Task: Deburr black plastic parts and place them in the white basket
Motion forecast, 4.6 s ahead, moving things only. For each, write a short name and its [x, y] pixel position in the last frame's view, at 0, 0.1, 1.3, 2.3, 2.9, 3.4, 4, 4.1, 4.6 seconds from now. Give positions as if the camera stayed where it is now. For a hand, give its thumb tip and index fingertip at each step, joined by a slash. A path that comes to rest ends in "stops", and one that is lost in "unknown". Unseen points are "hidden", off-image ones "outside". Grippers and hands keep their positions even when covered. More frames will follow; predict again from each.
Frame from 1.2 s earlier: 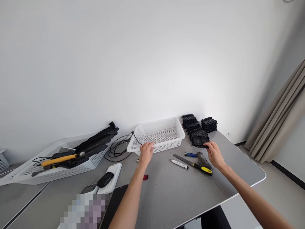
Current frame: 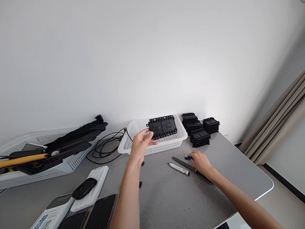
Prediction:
black plastic part: [162, 127] [165, 127] [170, 128] [165, 127] [171, 131] [172, 131] [169, 131] [168, 130] [164, 130]
blue lighter: [190, 158] [190, 158] [190, 125] [171, 140] [167, 145] [167, 144] [171, 140] [173, 139] [181, 134]
left hand: [155, 133]/[152, 129] [157, 132]/[155, 128] [162, 134]/[158, 129] [160, 135]/[157, 130] [162, 138]/[164, 134] [162, 140]/[165, 135] [162, 138]/[160, 133] [161, 138]/[159, 132] [157, 137]/[154, 133]
right hand: [193, 160]/[189, 159] [194, 161]/[191, 161] [181, 125]/[183, 128] [168, 133]/[168, 142] [164, 140]/[165, 146] [165, 139]/[166, 145] [171, 135]/[171, 140] [173, 133]/[173, 139] [181, 129]/[181, 134]

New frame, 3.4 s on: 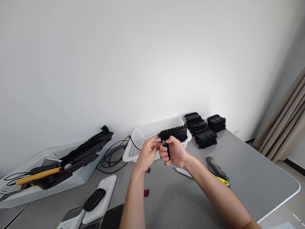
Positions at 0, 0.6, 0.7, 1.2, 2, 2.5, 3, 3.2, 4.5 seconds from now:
black plastic part: [173, 134] [169, 133] [168, 133] [164, 133] [172, 134] [161, 127] [170, 132] [170, 136] [172, 133]
blue lighter: [167, 149] [171, 144] [173, 142] [181, 136] [167, 148] [184, 131] [189, 128] [187, 129] [175, 143]
left hand: [163, 144]/[166, 138] [162, 142]/[161, 137] [161, 142]/[160, 136] [157, 141]/[155, 137] [162, 143]/[165, 137] [156, 137]/[153, 132] [164, 139]/[161, 131] [163, 139]/[161, 133] [167, 141]/[167, 134]
right hand: [166, 143]/[167, 149] [171, 138]/[172, 144] [173, 136]/[174, 142] [181, 131]/[183, 135] [166, 143]/[167, 148] [173, 131]/[181, 135] [178, 128]/[186, 132] [177, 129]/[184, 133] [172, 135]/[175, 142]

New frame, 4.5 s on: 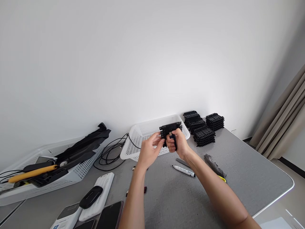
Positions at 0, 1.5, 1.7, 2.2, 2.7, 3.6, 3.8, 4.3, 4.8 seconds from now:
black plastic part: [171, 131] [171, 131] [171, 131] [158, 127] [162, 128] [163, 131] [165, 129] [171, 131] [168, 132]
blue lighter: [174, 141] [175, 139] [175, 139] [182, 128] [180, 131] [176, 137] [165, 149] [167, 147] [172, 142]
left hand: [165, 139]/[166, 132] [166, 140]/[166, 133] [165, 139]/[166, 133] [157, 134]/[152, 129] [158, 134]/[157, 129] [157, 137]/[153, 133] [158, 137]/[155, 133] [161, 138]/[160, 136] [159, 137]/[157, 136]
right hand: [171, 133]/[174, 140] [174, 132]/[175, 139] [172, 130]/[173, 139] [171, 130]/[179, 132] unknown

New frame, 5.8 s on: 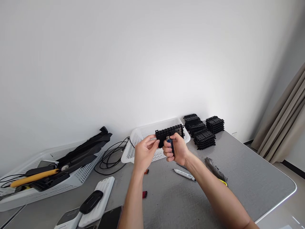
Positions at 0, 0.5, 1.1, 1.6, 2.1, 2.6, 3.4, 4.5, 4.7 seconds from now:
black plastic part: [170, 134] [162, 131] [168, 138] [164, 136] [165, 134] [170, 134] [169, 135] [160, 137] [166, 130]
blue lighter: [171, 145] [178, 134] [183, 130] [177, 138] [170, 147] [172, 147] [174, 145] [183, 130] [187, 128]
left hand: [161, 140]/[159, 138] [157, 138]/[153, 136] [161, 137]/[161, 135] [160, 138]/[159, 136] [161, 139]/[160, 136] [164, 141]/[164, 139] [165, 141]/[164, 139] [145, 134]/[149, 130] [153, 136]/[155, 132]
right hand: [170, 138]/[171, 144] [167, 135]/[177, 139] [174, 130]/[181, 133] [176, 128]/[175, 138] [166, 138]/[169, 147] [169, 138]/[171, 145] [172, 136]/[172, 143] [172, 132]/[181, 133] [176, 129]/[184, 132]

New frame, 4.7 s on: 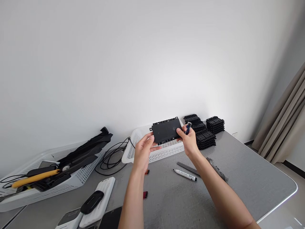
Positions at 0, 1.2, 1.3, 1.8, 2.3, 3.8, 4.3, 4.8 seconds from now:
black plastic part: [166, 130] [167, 128] [168, 129] [171, 130] [169, 129] [162, 128] [164, 128] [160, 127]
blue lighter: [188, 128] [170, 149] [170, 149] [171, 149] [172, 147] hidden hidden hidden
left hand: [154, 136]/[156, 133] [161, 139]/[157, 134] [162, 140]/[158, 134] [163, 140]/[161, 135] [162, 139]/[158, 134] [156, 139]/[153, 134] [158, 140]/[154, 135] [153, 139]/[150, 134]
right hand: [177, 129]/[184, 132] [166, 141]/[169, 149] [166, 142]/[170, 148] [168, 141]/[171, 147] [169, 138]/[172, 146] unknown

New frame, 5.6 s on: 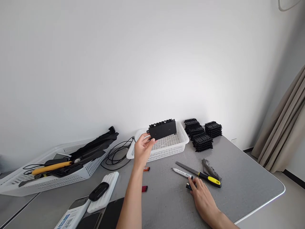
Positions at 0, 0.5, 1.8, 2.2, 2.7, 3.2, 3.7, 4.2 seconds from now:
black plastic part: [162, 130] [163, 133] [174, 145] [168, 142] [163, 138] [155, 134] [162, 136] [166, 137]
metal file with yellow and black handle: [199, 174] [199, 174] [199, 174] [199, 174] [200, 173] [193, 130] [175, 129] [178, 128]
left hand: [156, 138]/[153, 135] [156, 141]/[152, 137] [167, 143]/[165, 139] [161, 140]/[159, 137] [156, 139]/[153, 136] [149, 139]/[144, 137] [156, 139]/[151, 136] [163, 137]/[157, 133]
right hand: [195, 190]/[187, 179] [191, 186]/[186, 177] [186, 149]/[186, 152] [206, 174]/[204, 172] [206, 175]/[201, 173] [194, 132]/[191, 140] [173, 131]/[177, 135] [178, 128]/[180, 134]

